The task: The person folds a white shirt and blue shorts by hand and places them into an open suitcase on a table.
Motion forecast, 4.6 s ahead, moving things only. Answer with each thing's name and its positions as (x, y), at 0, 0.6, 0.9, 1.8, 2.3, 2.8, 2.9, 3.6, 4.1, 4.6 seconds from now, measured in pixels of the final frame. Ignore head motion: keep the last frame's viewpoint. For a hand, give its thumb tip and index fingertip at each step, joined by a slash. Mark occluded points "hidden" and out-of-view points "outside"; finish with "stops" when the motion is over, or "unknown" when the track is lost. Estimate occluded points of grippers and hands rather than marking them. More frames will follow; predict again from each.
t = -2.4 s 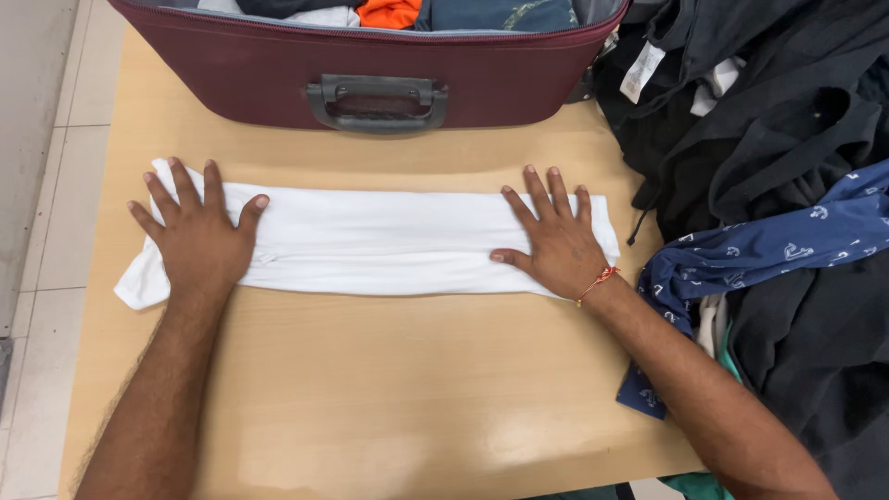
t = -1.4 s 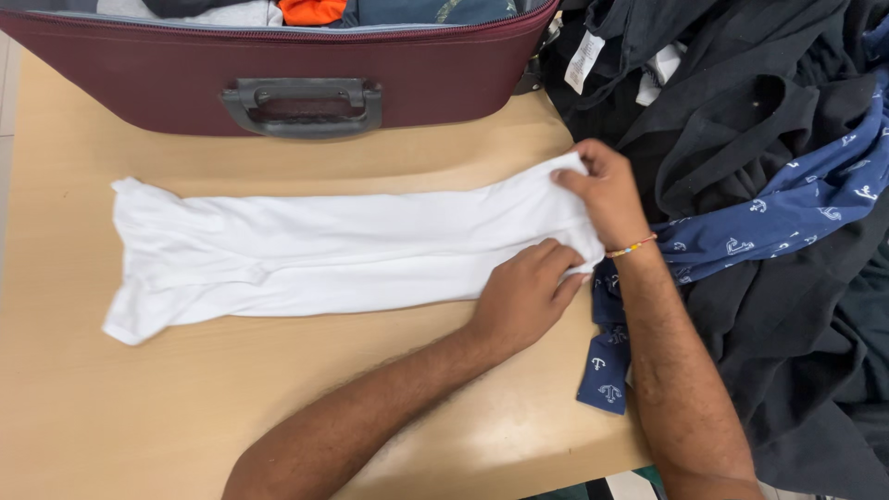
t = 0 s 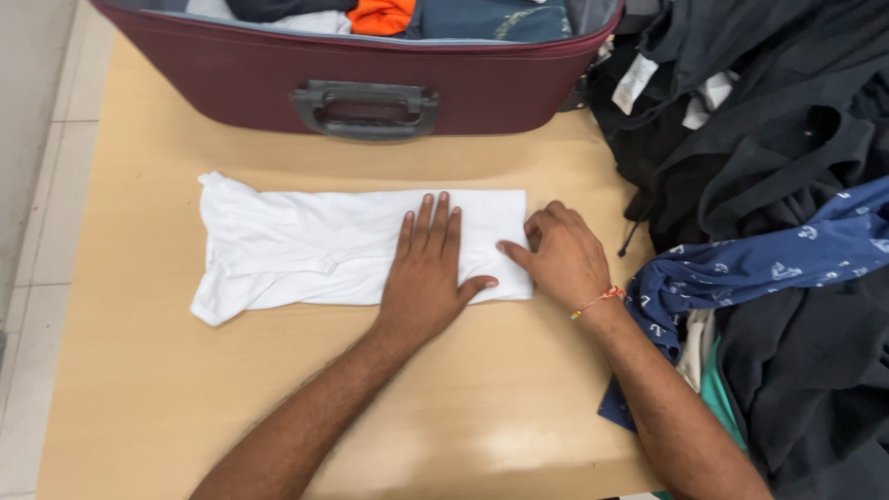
white shirt: (364, 250) (462, 234) (429, 236) (411, 252) (441, 245) (448, 241) (449, 241) (439, 235) (438, 231) (435, 265)
left hand: (496, 283)/(454, 211) (585, 240)/(580, 187) (502, 247)/(485, 195) (399, 254)/(333, 209) (393, 214)/(390, 216) (383, 222)/(355, 185) (403, 228)/(370, 180) (442, 301)/(425, 222) (400, 290)/(418, 238) (418, 288)/(415, 262)
right hand: (505, 249)/(533, 243) (602, 183)/(617, 165) (502, 248)/(511, 187) (450, 252)/(468, 202) (483, 230)/(499, 231) (501, 220)/(528, 178) (503, 214)/(535, 172) (441, 308)/(438, 220) (461, 283)/(433, 230) (458, 288)/(435, 256)

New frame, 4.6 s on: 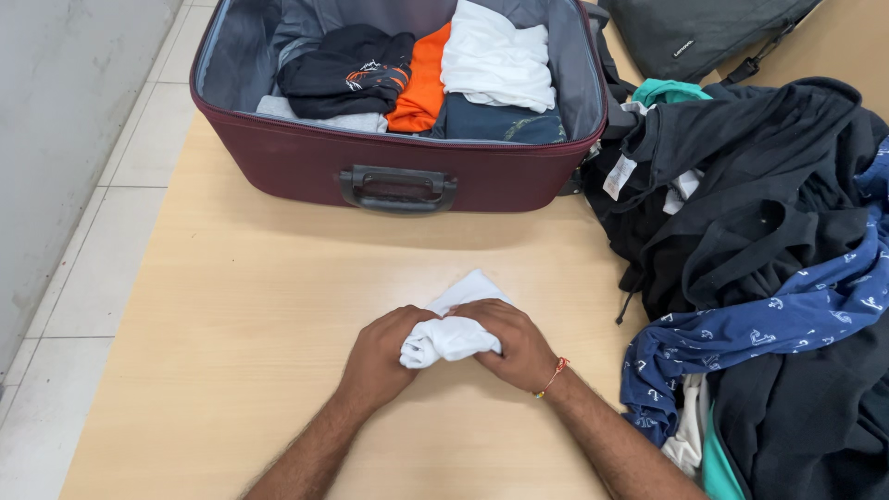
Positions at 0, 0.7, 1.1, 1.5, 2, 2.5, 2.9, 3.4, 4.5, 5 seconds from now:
white shirt: (453, 325) (409, 121) outside (297, 87) (315, 80) (319, 90) (328, 96) (343, 89) stops
black hoodie with white label: (739, 194) (739, 194) (739, 194) (739, 194) (739, 194) (739, 194) (739, 194) (739, 194) (750, 176) (772, 164)
left hand: (436, 345)/(435, 321) (381, 127)/(388, 94) unknown
right hand: (472, 347)/(453, 317) (483, 156)/(458, 104) (395, 30)/outside (350, 140)/(312, 124) (338, 127)/(313, 95) (350, 144)/(325, 115) (346, 132)/(326, 92) (453, 157)/(446, 134) (605, 211)/(606, 194) (758, 178)/(747, 181)

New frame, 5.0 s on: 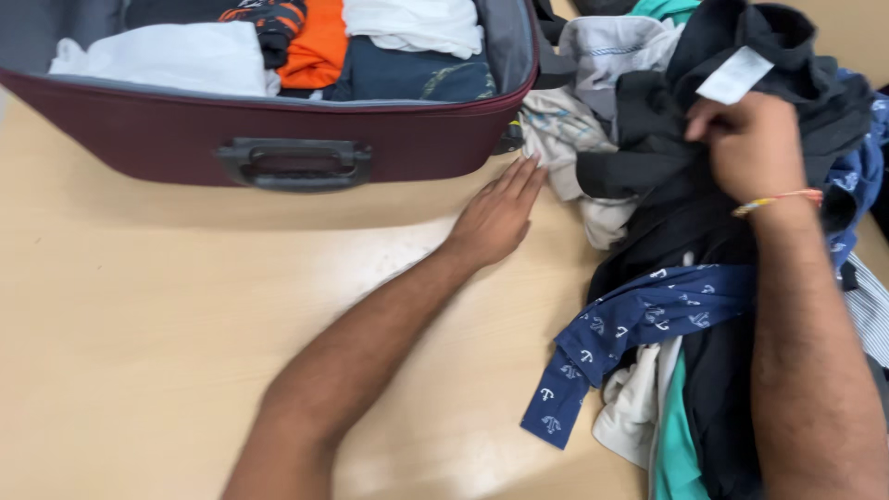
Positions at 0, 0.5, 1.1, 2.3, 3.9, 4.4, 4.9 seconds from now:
beige T-shirt with blue text: (572, 156) (551, 223) (506, 288) (272, 248) (362, 364) (387, 377) (367, 401)
black hoodie with white label: (722, 125) (703, 143) (676, 142) (700, 163) (668, 176) stops
left hand: (518, 216)/(541, 167) (519, 258)/(517, 242) (507, 315)/(496, 248) (114, 211)/(112, 192) (99, 188)/(96, 205) (346, 274)/(322, 223) (297, 292)/(295, 276)
right hand: (707, 137)/(696, 140) (723, 125)/(719, 113) (664, 170)/(655, 137) (688, 292)/(669, 242) (857, 189)/(810, 159) (447, 265)/(445, 222) (424, 263)/(383, 247)

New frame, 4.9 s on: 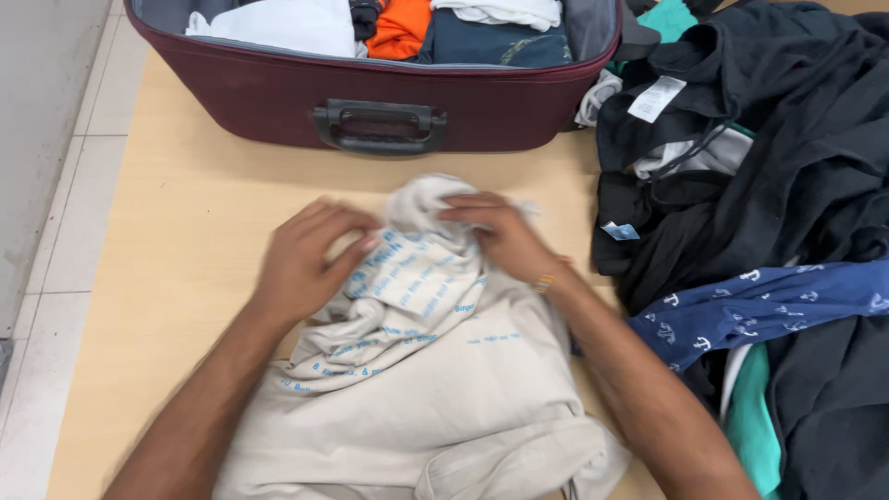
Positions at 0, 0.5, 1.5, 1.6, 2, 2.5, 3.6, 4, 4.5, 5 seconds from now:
beige T-shirt with blue text: (424, 354) (355, 337) (416, 314) (409, 294) (403, 288) (406, 274) (394, 256) (371, 270) (358, 268) (352, 293)
left hand: (367, 248)/(365, 235) (333, 245)/(295, 181) (381, 279)/(376, 216) (346, 241)/(347, 187) (352, 240)/(330, 244) (319, 248)/(320, 193) (347, 365)/(321, 331) (247, 378)/(245, 367) (328, 280)/(331, 225) (288, 354)/(294, 286)
right hand: (480, 236)/(443, 218) (452, 331)/(446, 278) (483, 266)/(491, 203) (496, 269)/(497, 205) (511, 245)/(514, 199) (506, 249)/(523, 193) (498, 306)/(510, 239) (498, 306)/(507, 242) (497, 313)/(494, 245) (493, 378)/(483, 299)

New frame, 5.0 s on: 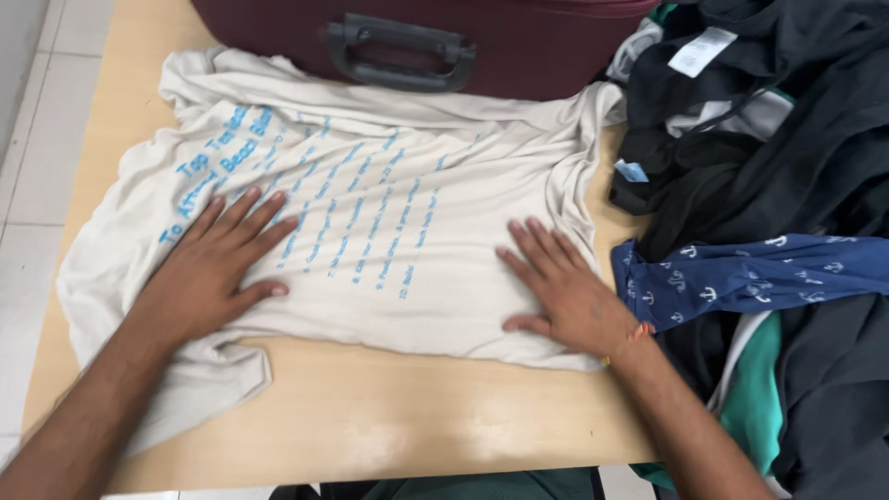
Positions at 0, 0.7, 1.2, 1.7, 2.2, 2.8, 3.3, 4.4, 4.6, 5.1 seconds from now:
beige T-shirt with blue text: (361, 229) (362, 231) (359, 230) (376, 207) (393, 186) (370, 218) (375, 220) (369, 277) (383, 279) (377, 261)
left hand: (289, 289)/(298, 217) (297, 311)/(306, 236) (190, 430)/(196, 392) (158, 177)/(170, 168) (164, 134)/(112, 113) (73, 291)/(54, 283) (350, 295)/(344, 206) (310, 290)/(272, 220) (233, 142)/(211, 115) (184, 57)/(168, 77)
right hand: (505, 329)/(500, 247) (543, 288)/(555, 230) (571, 368)/(568, 351) (607, 310)/(596, 299) (602, 304)/(589, 228) (611, 275)/(595, 234) (477, 284)/(494, 217) (516, 278)/(537, 223) (572, 178)/(572, 148) (570, 143)/(582, 138)

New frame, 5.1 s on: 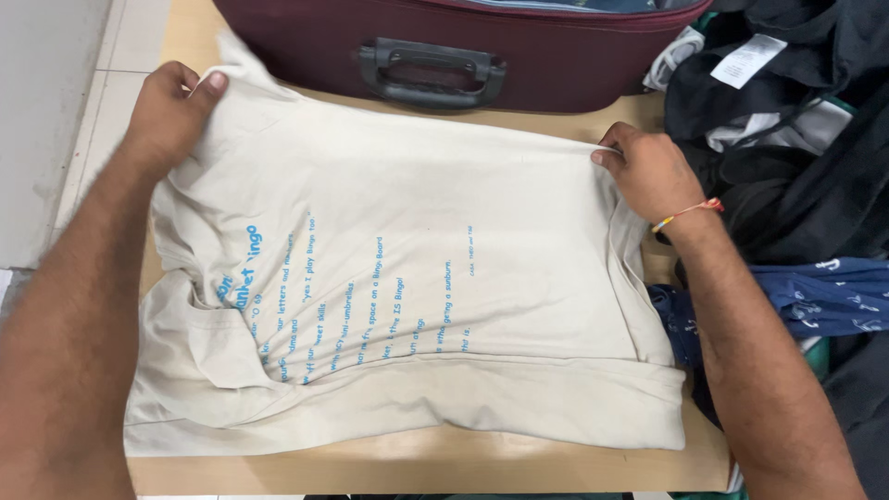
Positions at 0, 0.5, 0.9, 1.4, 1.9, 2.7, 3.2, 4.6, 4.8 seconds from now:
beige T-shirt with blue text: (403, 278) (391, 275) (389, 260) (387, 261) (413, 291) (413, 291) (413, 291) (388, 275) (399, 267)
left hand: (221, 88)/(207, 107) (212, 136)/(183, 110) (172, 65)/(158, 33) (160, 115)/(160, 79) (157, 235)/(207, 194) (478, 194)/(453, 139) (463, 204)/(442, 152) (573, 244)/(570, 194) (647, 347)/(636, 289)
right hand: (596, 157)/(608, 152) (601, 165)/(599, 140) (612, 151)/(618, 124) (692, 119)/(670, 105) (663, 251)/(664, 197) (509, 199)/(538, 137) (460, 227)/(480, 162) (585, 192)/(581, 157) (612, 191)/(617, 155)

